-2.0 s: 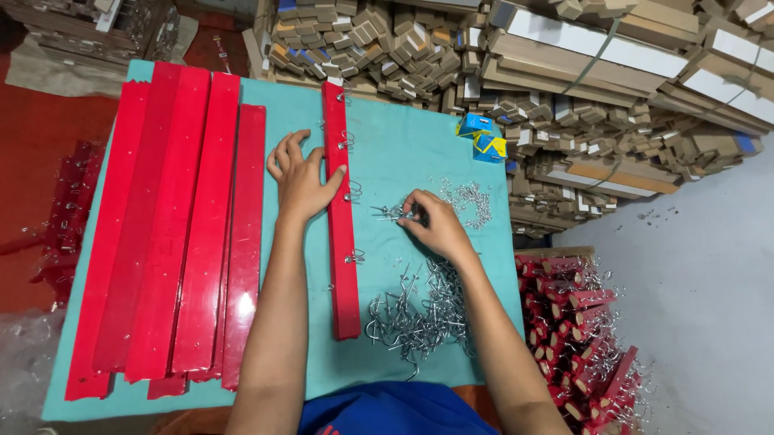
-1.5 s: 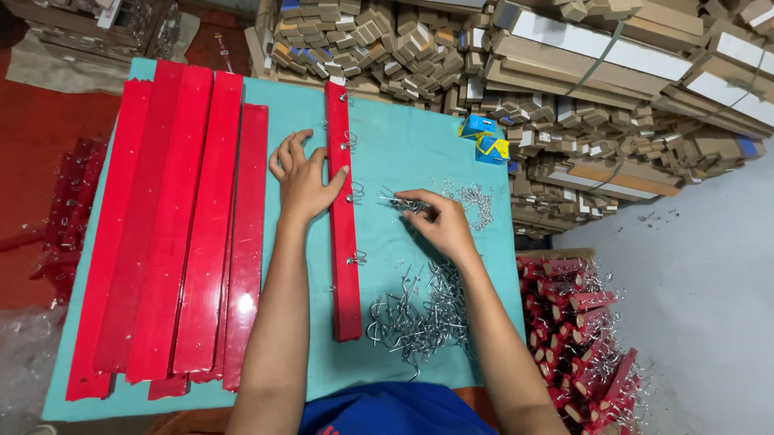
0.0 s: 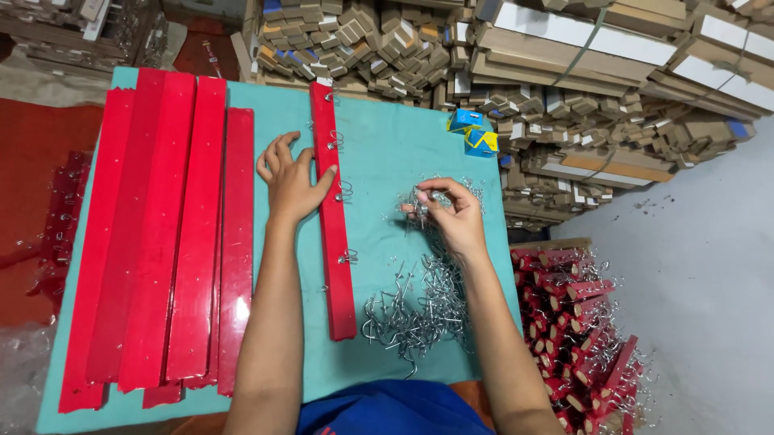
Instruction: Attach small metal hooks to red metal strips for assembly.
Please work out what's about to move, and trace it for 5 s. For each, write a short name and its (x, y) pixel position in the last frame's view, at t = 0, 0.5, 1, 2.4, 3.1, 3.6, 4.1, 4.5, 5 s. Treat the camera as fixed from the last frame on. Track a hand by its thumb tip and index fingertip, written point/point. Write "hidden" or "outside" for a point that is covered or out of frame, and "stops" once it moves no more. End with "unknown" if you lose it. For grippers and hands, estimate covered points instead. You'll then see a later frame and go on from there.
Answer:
red strip with hooks: (331, 211) (332, 212) (333, 211) (332, 212) (331, 213) (332, 212) (330, 216) (335, 226) (335, 230)
metal wire hook: (421, 204) (426, 218) (415, 212) (445, 216) (440, 216) (440, 215) (427, 215) (409, 205) (401, 200)
left hand: (334, 174)/(316, 160) (334, 173)/(317, 160) (334, 172)/(317, 160) (334, 174)/(315, 161) (334, 174)/(315, 161) (334, 174)/(316, 160) (337, 169)/(318, 128) (312, 195)/(342, 150) (395, 214)/(407, 189)
right hand: (412, 196)/(416, 185) (421, 203)/(423, 194) (445, 185)/(406, 200) (443, 221)/(445, 219) (443, 221)/(450, 226) (448, 219)/(461, 224) (434, 219)/(451, 223) (414, 209)/(427, 209) (407, 204)/(414, 192)

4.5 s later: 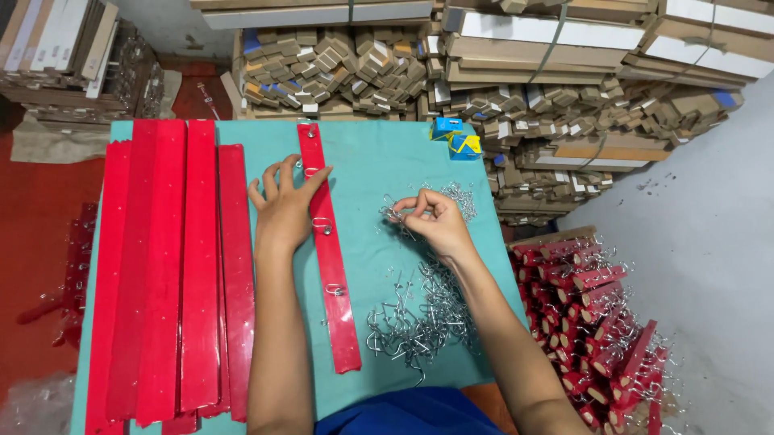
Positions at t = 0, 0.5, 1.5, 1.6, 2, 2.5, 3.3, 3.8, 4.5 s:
metal wire hook: (395, 216) (387, 213) (377, 209) (380, 210) (396, 205) (388, 205) (361, 296) (359, 334) (364, 337)
left hand: (304, 218)/(326, 173) (382, 227)/(390, 202) (373, 200)/(372, 192) (369, 199)/(368, 192) (367, 194)/(367, 186) (362, 199)/(363, 189) (315, 195)/(322, 183) (295, 207)/(303, 191) (300, 210)/(309, 202)
right hand: (400, 220)/(413, 218) (395, 216)/(400, 203) (380, 223)/(384, 216) (382, 220)/(389, 215) (401, 206)/(390, 201) (391, 215)/(392, 210) (358, 313)/(356, 304) (352, 345)/(351, 338) (353, 346)/(356, 344)

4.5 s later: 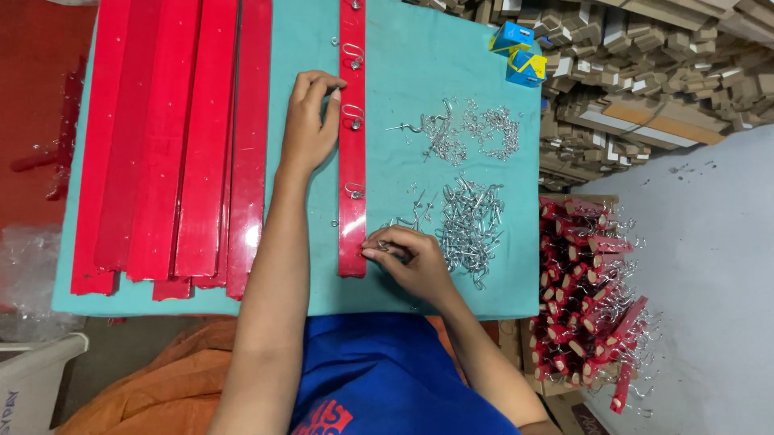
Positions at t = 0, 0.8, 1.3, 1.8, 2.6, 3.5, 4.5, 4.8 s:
red strip with hooks: (352, 138) (352, 138) (352, 138) (352, 138) (352, 138) (352, 138) (365, 136) (371, 134)
metal wire hook: (379, 247) (378, 247) (375, 248) (376, 247) (374, 247) (361, 258) hidden hidden
left hand: (333, 92)/(344, 85) (335, 91)/(345, 84) (336, 92)/(346, 84) (338, 92)/(347, 84) (339, 91)/(347, 83) (345, 97)/(352, 87) (360, 213)/(341, 189) (339, 205)/(341, 210)
right hand: (366, 254)/(368, 252) (366, 253)/(364, 253) (368, 253)/(366, 252) (372, 251)/(370, 250) (371, 251)/(370, 249) (359, 262)/(357, 264) (358, 270)/(370, 219) (327, 279)/(349, 222)

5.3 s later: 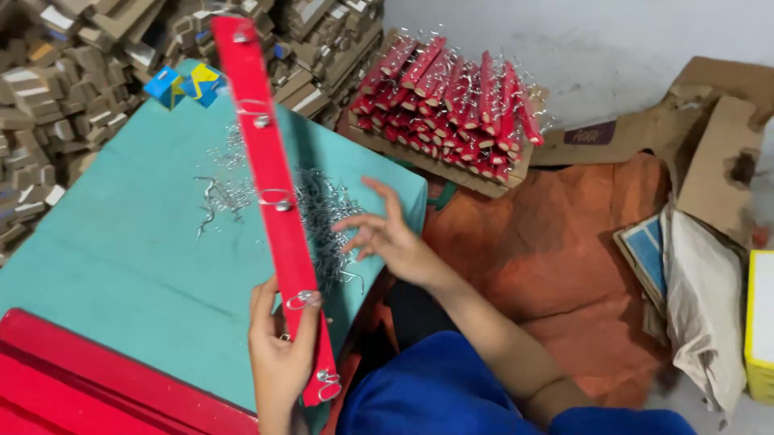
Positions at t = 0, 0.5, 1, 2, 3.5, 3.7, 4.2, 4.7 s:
red strip with hooks: (278, 208) (529, 157) (546, 122) (535, 132) hidden hidden hidden hidden
plain red strip: (127, 369) (127, 369) (127, 369) (127, 369) (127, 369) (226, 303) (203, 322) (209, 273)
metal wire hook: (328, 384) (480, 261) (533, 187) (527, 196) hidden hidden hidden hidden
left hand: (313, 294)/(300, 276) (475, 238)/(468, 199) (551, 220)/(530, 202) (552, 186)/(546, 178) (264, 323)/(238, 298) (244, 369)/(196, 343) (233, 394)/(183, 378) (235, 376)/(184, 359)
right hand: (363, 229)/(365, 186) (542, 130)/(571, 107) (551, 97)/(564, 82) (538, 119)/(536, 118) (305, 289)/(298, 289) (261, 347)/(235, 330) (243, 366)/(238, 334) (254, 300)/(253, 286)

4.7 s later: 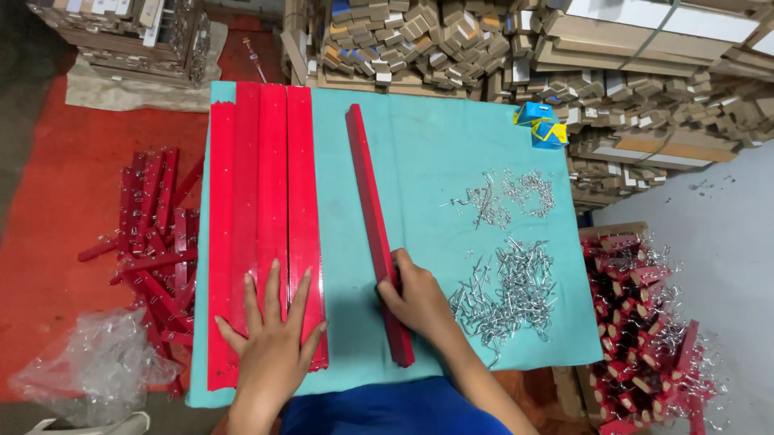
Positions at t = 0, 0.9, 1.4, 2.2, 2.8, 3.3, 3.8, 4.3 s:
plain red strip: (377, 232) (375, 200) (381, 204) (387, 213) stops
small metal screw eye: hidden hidden hidden (413, 121) (371, 113) stops
left hand: (324, 323)/(306, 275) (374, 177)/(340, 126) (387, 180)/(358, 118) (394, 184)/(365, 123) (392, 183)/(364, 126) (393, 185)/(365, 129) stops
right hand: (385, 281)/(391, 269) (388, 241)/(394, 229) (480, 174)/(480, 162) (418, 121)/(410, 120) (377, 115)/(373, 112) (377, 124)/(374, 119) (375, 119)/(381, 117) (374, 117)/(374, 111)

